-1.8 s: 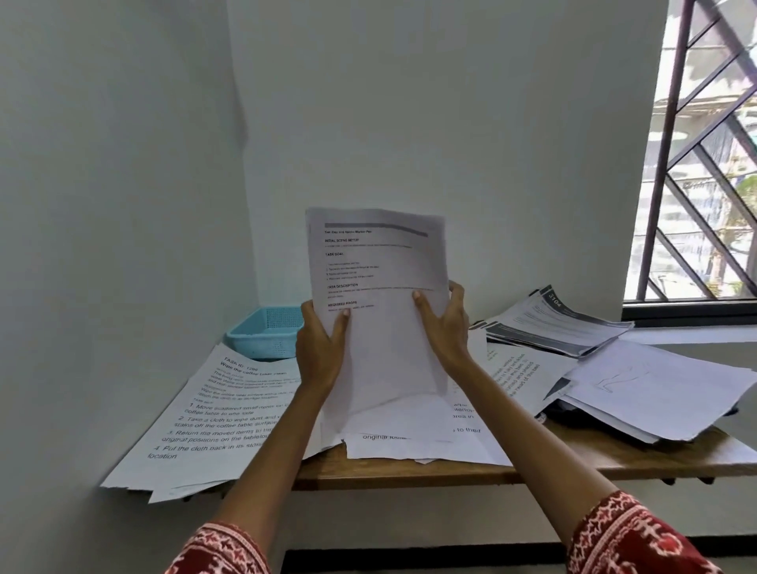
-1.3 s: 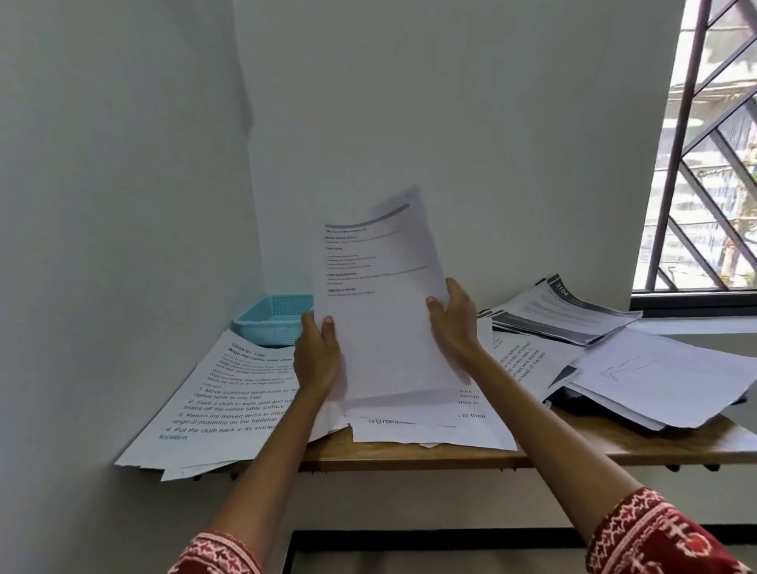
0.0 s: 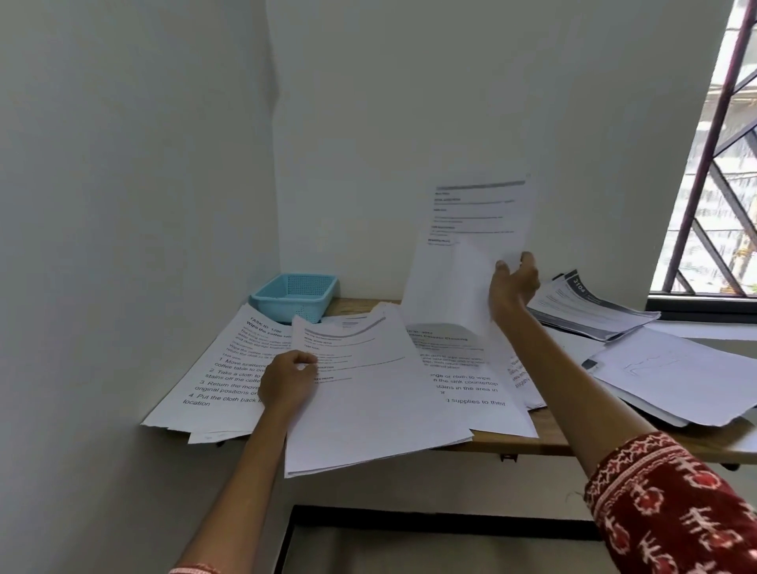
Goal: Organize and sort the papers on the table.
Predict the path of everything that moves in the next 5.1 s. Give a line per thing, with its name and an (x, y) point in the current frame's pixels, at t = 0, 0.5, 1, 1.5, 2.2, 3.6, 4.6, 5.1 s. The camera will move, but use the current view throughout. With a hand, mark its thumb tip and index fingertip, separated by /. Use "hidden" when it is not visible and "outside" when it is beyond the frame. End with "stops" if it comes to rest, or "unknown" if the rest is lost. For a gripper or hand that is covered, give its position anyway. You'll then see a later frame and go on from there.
stack of small-print papers: (364, 391) (365, 392) (367, 402) (367, 403) (415, 408) (400, 416) (412, 403) (433, 435)
small-print sheet with grey header: (464, 260) (412, 280) (379, 406) (379, 408) (421, 410) (406, 418) (415, 406) (422, 478)
large-print bathroom cleaning sheet: (467, 379) (467, 379) (467, 379) (467, 367) (457, 236) (245, 372) stops
small-print sheet with grey header: hidden hidden hidden hidden (424, 329) (445, 332) (483, 276) (431, 297)
left hand: (310, 361)/(316, 357) (295, 336)/(314, 360) (315, 370)/(302, 356) (317, 370)/(299, 349) (347, 355)/(331, 332) (322, 361)/(313, 353) (365, 368)/(353, 356) (385, 326)/(389, 339)
right hand: (506, 264)/(520, 256) (456, 291)/(461, 285) (408, 352)/(429, 360) (473, 377)/(504, 353) (516, 253)/(515, 244) (374, 336)/(381, 328) (541, 267)/(547, 247) (479, 299)/(496, 283)

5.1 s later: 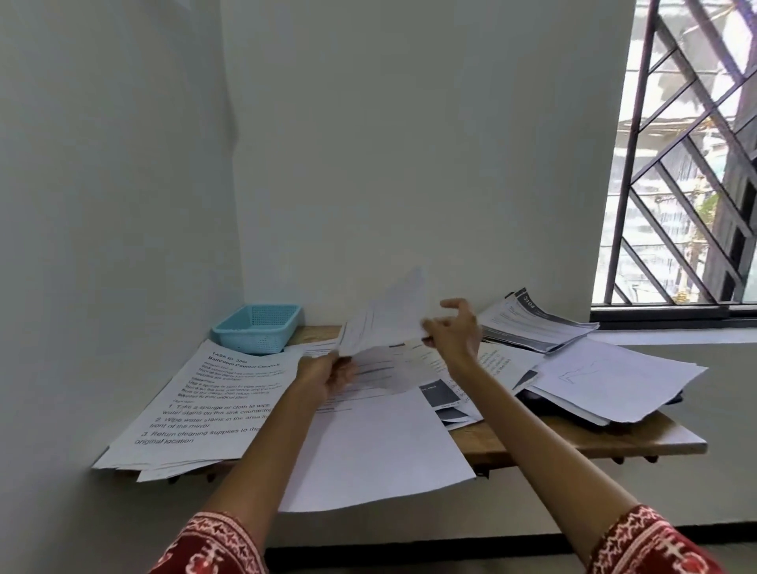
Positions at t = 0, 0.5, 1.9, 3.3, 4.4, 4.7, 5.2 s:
stack of small-print papers: (373, 438) (373, 438) (370, 442) (393, 301) (374, 315) (377, 396) (383, 398)
small-print sheet with grey header: (384, 322) (396, 410) (363, 415) hidden hidden hidden hidden
small-print sheet with grey header: hidden hidden (429, 347) (399, 280) (374, 312) (376, 395) (378, 399)
left hand: (340, 352)/(345, 364) (323, 413)/(328, 406) (313, 392)/(307, 389) (334, 314)/(330, 302) (328, 326)/(316, 312) (333, 393)/(310, 377) (330, 391)/(322, 385)
right hand: (425, 321)/(440, 305) (424, 386)/(447, 381) (478, 355)/(473, 348) (436, 295)/(440, 286) (418, 308)/(427, 304) (401, 381)/(426, 361) (419, 384)/(426, 369)

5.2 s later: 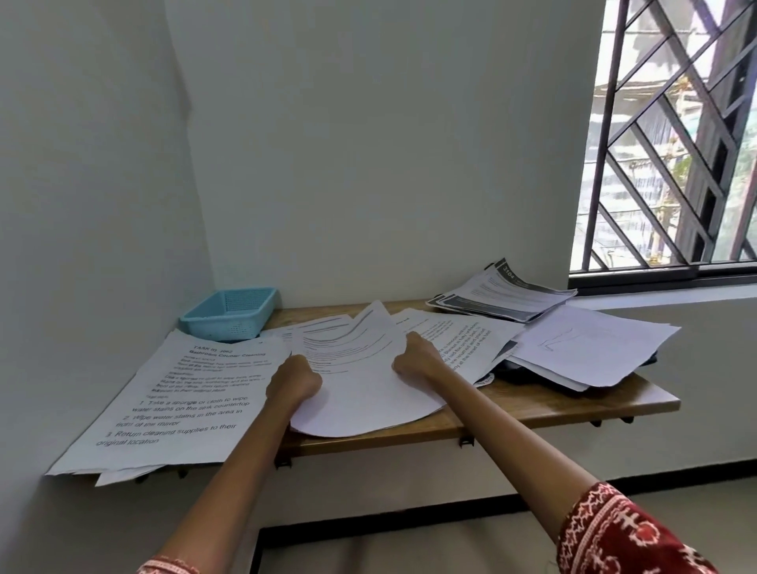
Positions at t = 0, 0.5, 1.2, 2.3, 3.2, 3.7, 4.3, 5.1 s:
stack of small-print papers: (357, 379) (364, 387) (384, 391) (385, 395) (396, 396) (377, 409) (378, 410) (383, 410)
small-print sheet with grey header: (357, 379) (364, 387) (384, 391) (385, 395) (396, 400) (377, 413) (378, 414) (383, 414)
small-print sheet with grey header: hidden (321, 328) (321, 328) (323, 310) (352, 311) (344, 317) (352, 295) (327, 300)
small-print sheet with grey header: hidden hidden hidden hidden (365, 334) (363, 333) (375, 330) (392, 299)
left hand: (308, 374)/(299, 368) (325, 385)/(306, 374) (338, 389)/(319, 361) (316, 371)/(273, 337) (330, 348)/(295, 333) (309, 334)/(292, 327) (313, 328)/(302, 321) (307, 328)/(299, 325)
right hand: (399, 361)/(405, 345) (400, 364)/(417, 352) (395, 372)/(416, 347) (357, 295)/(370, 289) (379, 298)/(398, 287) (376, 313)/(382, 328) (408, 314)/(415, 314) (431, 270)/(433, 272)

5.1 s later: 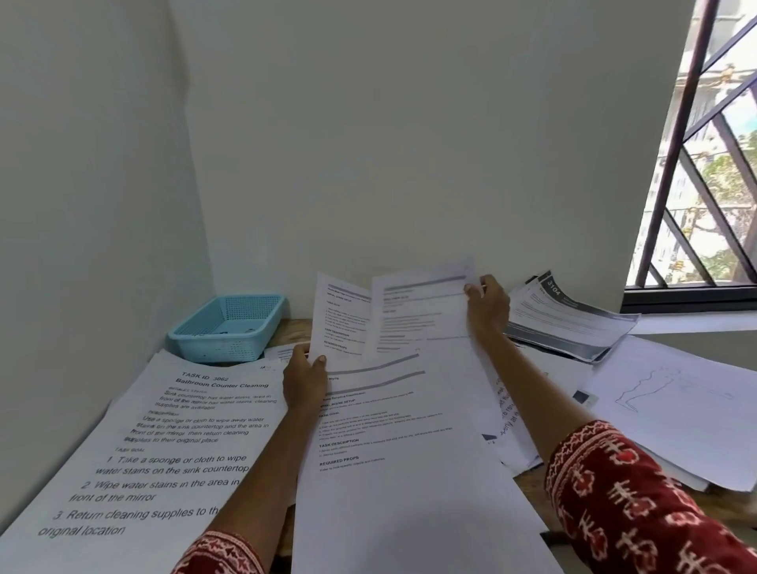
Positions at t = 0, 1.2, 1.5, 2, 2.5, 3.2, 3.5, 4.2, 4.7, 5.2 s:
stack of small-print papers: (408, 462) (406, 458) (398, 446) (402, 442) (401, 473) (401, 456) (407, 449) (417, 446) (411, 259) (396, 308)
small-print sheet with grey header: (343, 317) (364, 329) (372, 315) (438, 226) (397, 377) (394, 441) (404, 438) (417, 431) (410, 250) (396, 307)
small-print sheet with grey header: (423, 322) (399, 447) (397, 442) (401, 440) (401, 487) hidden hidden hidden hidden hidden
dark-banded sheet numbered 1623: hidden hidden hidden (383, 343) (383, 343) (383, 343) (380, 339) (396, 386) (425, 472) (425, 472)
left hand: (319, 354)/(309, 348) (335, 379)/(324, 346) (334, 374)/(323, 341) (337, 378)/(328, 341) (311, 333)/(311, 339) (342, 396)/(310, 380) (342, 402)/(332, 389) (339, 376)/(347, 376) (353, 201)/(349, 194) (351, 298)/(339, 295)
right hand: (471, 287)/(473, 289) (412, 363)/(434, 336) (410, 320)/(434, 313) (485, 230)/(488, 229) (441, 374)/(442, 361) (421, 417)/(444, 357) (425, 413)/(446, 358) (425, 384)/(450, 380) (449, 251)/(456, 239) (430, 280)/(449, 267)

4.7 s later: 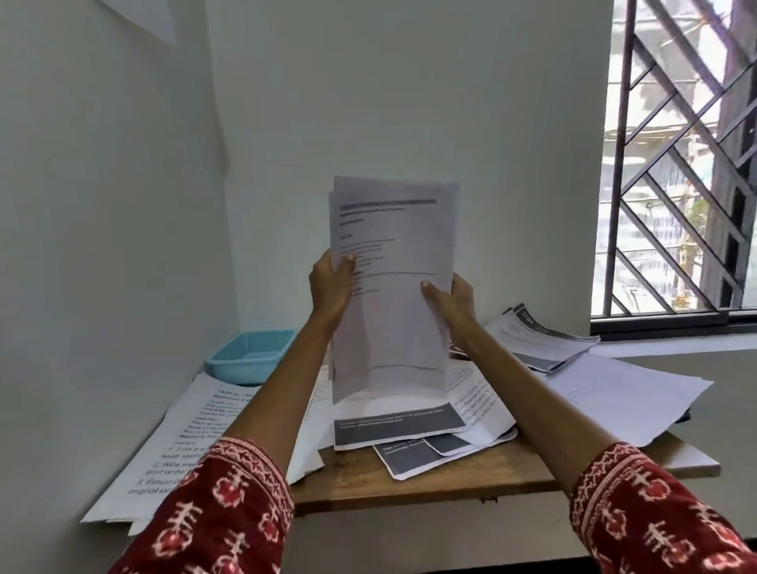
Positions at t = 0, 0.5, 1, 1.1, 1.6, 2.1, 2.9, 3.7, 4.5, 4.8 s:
stack of small-print papers: (393, 290) (383, 331) (348, 364) (329, 394) (337, 419) (364, 449) (383, 491) stops
small-print sheet with grey header: (393, 284) (383, 331) (348, 364) (329, 394) (337, 419) (364, 447) (383, 490) stops
dark-banded sheet numbered 1623: (396, 414) (396, 414) (396, 414) (396, 414) (404, 347) (385, 330) (372, 404) (377, 406) (377, 404) (352, 386)
large-print text sheet: (479, 400) (479, 400) (479, 400) (479, 400) (479, 400) (479, 400) (471, 399) (470, 394) (463, 353) (467, 322)
left hand: (351, 252)/(349, 247) (351, 319)/(342, 319) (306, 355)/(297, 363) (287, 383)/(273, 391) (294, 413)/(278, 416) (320, 408)/(291, 403) (326, 405)/(320, 391) (329, 410)/(325, 394) (328, 409)/(320, 392) (307, 394)/(291, 381)
right hand: (422, 284)/(427, 276) (408, 306)/(423, 297) (410, 319)/(418, 329) (414, 355)/(438, 354) (457, 341)/(450, 338) (440, 334)/(451, 323) (477, 387)/(475, 389) (488, 387)/(514, 368) (519, 339)/(513, 336) (522, 325)/(520, 322)

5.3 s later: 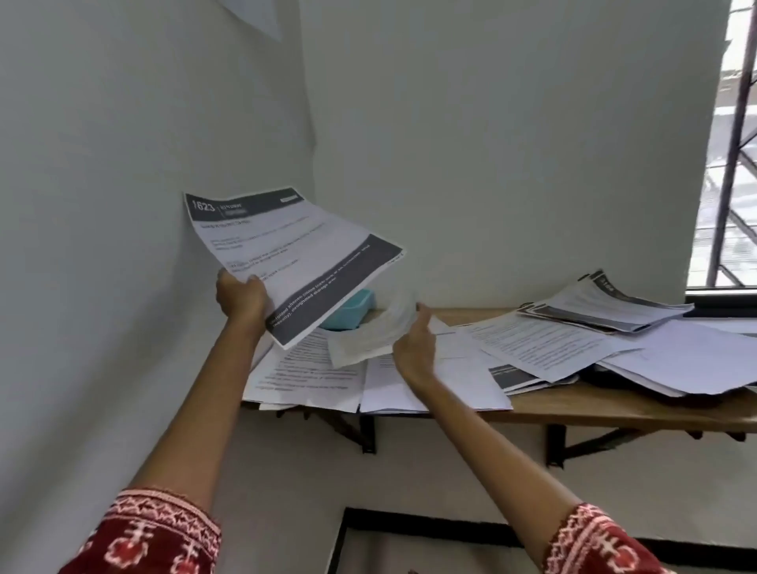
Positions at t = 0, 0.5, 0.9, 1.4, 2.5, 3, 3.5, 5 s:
dark-banded sheet numbered 1623: (290, 260) (294, 282) (342, 316) (348, 320) (473, 392) (470, 399) (466, 405) (461, 392)
large-print text sheet: (373, 334) (321, 372) (315, 385) (315, 385) (315, 385) hidden hidden hidden
large-print task sheet: (544, 343) (544, 343) (557, 343) (525, 336) (426, 276) (341, 352) (339, 363) (312, 364)
left hand: (249, 280)/(238, 267) (247, 301)/(241, 285) (302, 329)/(296, 316) (309, 332)/(304, 318) (409, 377)/(419, 368) unknown
right hand: (403, 325)/(414, 303) (338, 369)/(344, 358) (506, 355)/(501, 332) (534, 345)/(525, 346) (373, 270)/(383, 274) (290, 378)/(294, 370) (388, 325)/(394, 325) (537, 338)/(555, 321)

